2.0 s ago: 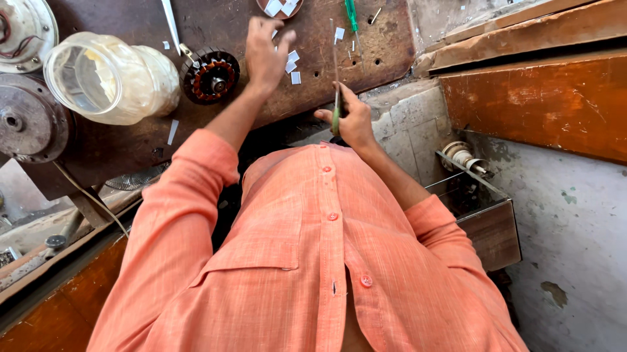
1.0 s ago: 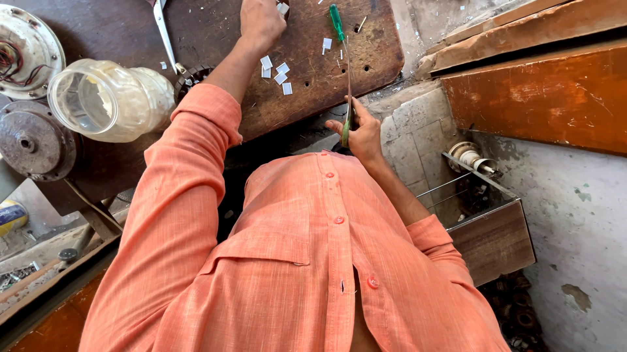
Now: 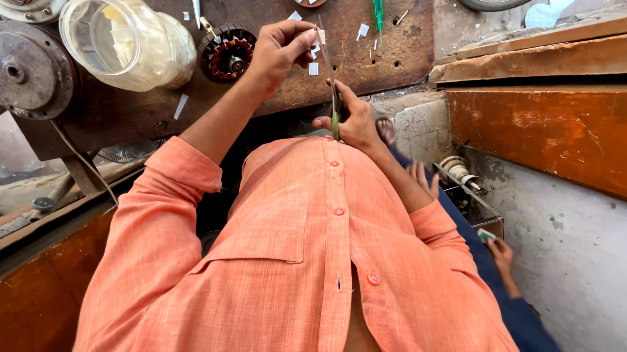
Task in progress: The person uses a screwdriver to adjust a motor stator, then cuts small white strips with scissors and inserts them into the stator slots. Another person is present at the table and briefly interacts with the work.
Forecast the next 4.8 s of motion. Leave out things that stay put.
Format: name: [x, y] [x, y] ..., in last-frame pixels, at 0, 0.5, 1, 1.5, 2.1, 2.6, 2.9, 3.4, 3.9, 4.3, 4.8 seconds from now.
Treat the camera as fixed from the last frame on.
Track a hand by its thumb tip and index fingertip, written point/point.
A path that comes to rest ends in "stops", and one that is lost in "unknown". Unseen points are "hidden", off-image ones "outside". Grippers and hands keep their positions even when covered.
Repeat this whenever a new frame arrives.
green-handled scissors: [333, 90] [327, 85] [337, 92] [320, 93] [329, 98] [318, 93] [323, 88] [323, 85] [341, 89] [324, 91] [327, 87]
small white insulation strip: [318, 37] [317, 46] [297, 50] [311, 53] [300, 57] [309, 53] [313, 49] [316, 47] [298, 47] [316, 49] [322, 53]
left hand: [312, 35]/[318, 33] [309, 45]/[316, 40] [297, 46]/[302, 40] [306, 54]/[310, 49] [300, 52]/[306, 48] [305, 50]/[308, 46] [308, 47]/[311, 44] [311, 44]/[314, 40] [301, 47]/[303, 34] [310, 50]/[313, 42] [315, 54]/[318, 46]
right hand: [314, 124]/[331, 80] [305, 121]/[322, 71] [315, 117]/[334, 85] [296, 122]/[318, 80] [299, 115]/[325, 90] [297, 122]/[316, 87] [302, 120]/[321, 80] [303, 117]/[321, 76] [318, 112]/[338, 82] [305, 120]/[325, 82] [306, 115]/[327, 76]

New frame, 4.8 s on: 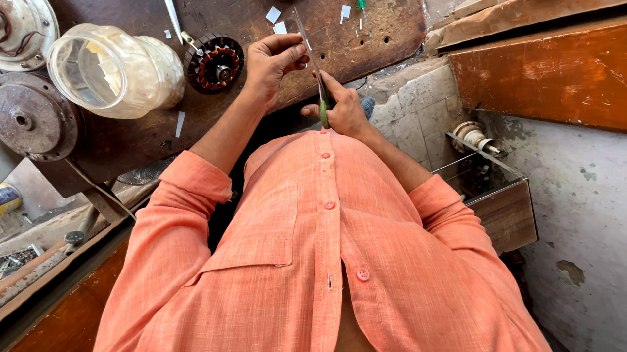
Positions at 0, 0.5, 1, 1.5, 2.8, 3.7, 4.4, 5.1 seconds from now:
green-handled scissors: [318, 78] [341, 44] [322, 23] stops
motor stator with copper windings: [215, 65] [215, 65] [215, 65] [215, 65] [211, 57] [228, 67] [225, 66] [241, 61]
small white insulation strip: [307, 45] [297, 71] [268, 94] [212, 79] hidden hidden hidden hidden
left hand: [299, 47]/[301, 38] [296, 75]/[298, 64] [263, 89]/[267, 83] [207, 93]/[207, 81] [206, 65]/[204, 59] [211, 65]/[209, 49] [208, 63]/[207, 46] [220, 56]/[219, 41]
right hand: [301, 112]/[316, 68] [329, 77]/[349, 34] [268, 106]/[264, 92] [215, 83]/[218, 81] [208, 64]/[204, 58] [215, 57]/[205, 39] [211, 58]/[202, 38] [302, 16]/[303, 7]

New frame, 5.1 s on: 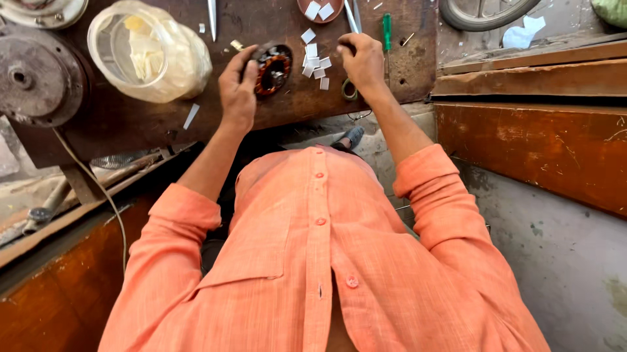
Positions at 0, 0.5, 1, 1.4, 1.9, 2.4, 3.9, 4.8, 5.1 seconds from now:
motor stator with copper windings: [269, 70] [279, 69] [277, 64] [272, 73] [269, 70] [286, 81] [278, 62] [274, 65] [274, 71]
small white insulation strip: hidden [311, 49] [283, 78] [274, 66] [268, 62] hidden hidden hidden hidden
small white insulation strip: hidden hidden hidden hidden hidden hidden [311, 48] [282, 71] [280, 60]
left hand: [255, 62]/[257, 48] [269, 65]/[258, 41] [284, 84]/[280, 77] [262, 71]/[262, 53] [259, 68]/[263, 54] [283, 89]/[282, 64] [276, 59]/[268, 39] [282, 75]/[278, 69] [273, 72]/[275, 60]
right hand: [336, 44]/[338, 36] [311, 45]/[316, 39] [293, 79]/[288, 76] [280, 72]/[281, 70] [270, 72]/[271, 64] [297, 83]/[292, 57] [312, 51]/[320, 44] [291, 71]/[287, 70] [285, 64]/[284, 62]

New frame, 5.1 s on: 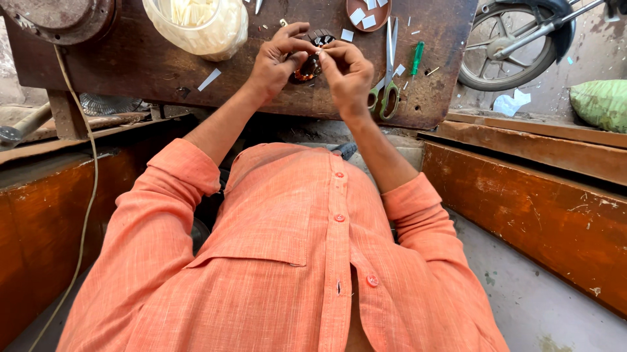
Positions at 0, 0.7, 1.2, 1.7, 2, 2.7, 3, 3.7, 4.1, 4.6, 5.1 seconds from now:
motor stator with copper windings: [310, 59] [305, 57] [322, 78] [325, 81] [319, 62] [313, 60] [308, 63] [310, 58] [309, 59] [309, 60] [317, 70]
small white insulation strip: [318, 50] [308, 47] [329, 73] [331, 84] hidden hidden hidden hidden hidden hidden hidden
left hand: [308, 59]/[314, 49] [297, 49]/[299, 39] [319, 87]/[321, 75] [322, 94]/[323, 84] [313, 59]/[312, 42] [315, 52]/[314, 50] [313, 47]/[316, 53] [303, 49]/[310, 37] [301, 48]/[310, 36] [302, 50]/[311, 36] [317, 78]/[323, 51]
right hand: [323, 55]/[323, 53] [309, 57]/[315, 47] [330, 84]/[335, 65] [333, 88]/[338, 75] [353, 47]/[359, 32] [325, 56]/[329, 45] [317, 63]/[321, 51] [319, 47]/[321, 49] [317, 48]/[319, 48] [316, 52]/[323, 42] [330, 76]/[330, 50]

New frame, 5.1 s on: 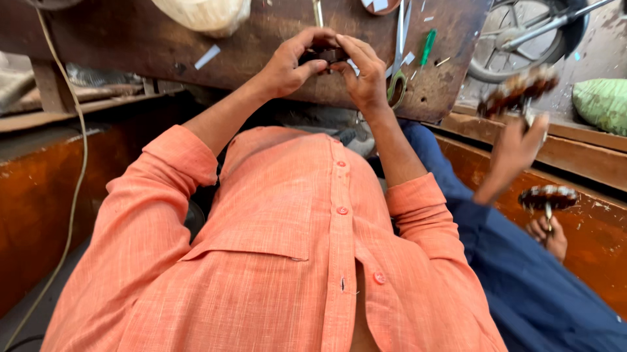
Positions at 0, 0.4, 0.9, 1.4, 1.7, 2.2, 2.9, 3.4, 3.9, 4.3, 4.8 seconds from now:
motor stator with copper windings: [323, 55] [325, 68] [324, 61] [328, 57] [314, 46] [315, 45] [314, 44] [328, 41] [320, 48] [314, 42] [315, 45]
small white insulation strip: hidden hidden hidden hidden hidden hidden hidden [340, 44] [340, 31] [328, 24] hidden
left hand: [323, 63]/[332, 34] [323, 82]/[327, 41] [319, 73]/[325, 46] [319, 66]/[325, 45] [312, 32]/[318, 20] [321, 38]/[314, 23] [321, 37]/[316, 21] [335, 47]/[334, 37] [321, 35]/[330, 23] [309, 24]/[319, 16] [317, 37]/[325, 21]
right hand: [336, 62]/[339, 34] [336, 73]/[338, 55] [331, 69]/[336, 46] [333, 67]/[346, 39] [360, 51]/[364, 39] [354, 48]/[362, 41] [353, 48]/[359, 40] [349, 47]/[344, 42] [344, 38]/[344, 39] [329, 27]/[333, 29] [328, 37]/[340, 20]

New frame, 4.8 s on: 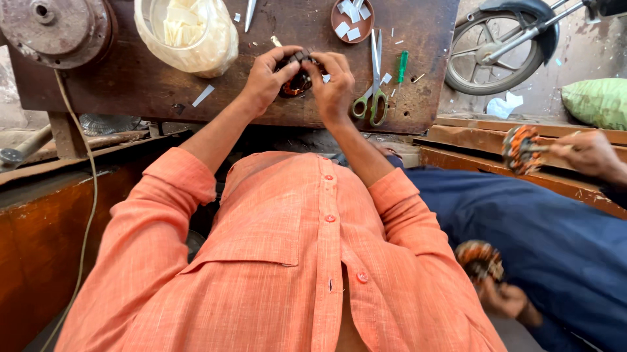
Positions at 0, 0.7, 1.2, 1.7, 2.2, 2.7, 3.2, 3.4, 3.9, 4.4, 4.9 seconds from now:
motor stator with copper windings: [297, 73] [308, 94] [308, 86] [305, 68] [306, 66] [305, 66] [304, 63] [304, 64] [304, 64] [306, 64] [316, 80]
small white insulation strip: hidden hidden hidden [344, 82] [350, 52] [314, 51] [309, 53] hidden hidden hidden hidden
left hand: [298, 67]/[303, 53] [305, 108]/[307, 71] [303, 93]/[308, 67] [301, 55]/[301, 38] [294, 55]/[295, 32] [299, 55]/[307, 45] [297, 55]/[305, 44] [299, 55]/[306, 45] [299, 54]/[307, 43] [296, 53]/[304, 42] [312, 86]/[320, 67]
right hand: [307, 65]/[317, 50] [318, 99]/[320, 80] [325, 86]/[336, 61] [344, 81]/[351, 73] [352, 59]/[354, 51] [315, 59]/[316, 58] [308, 59]/[312, 52] [310, 57]/[314, 48] [311, 57]/[317, 49] [310, 50]/[315, 34] [324, 82]/[331, 61]

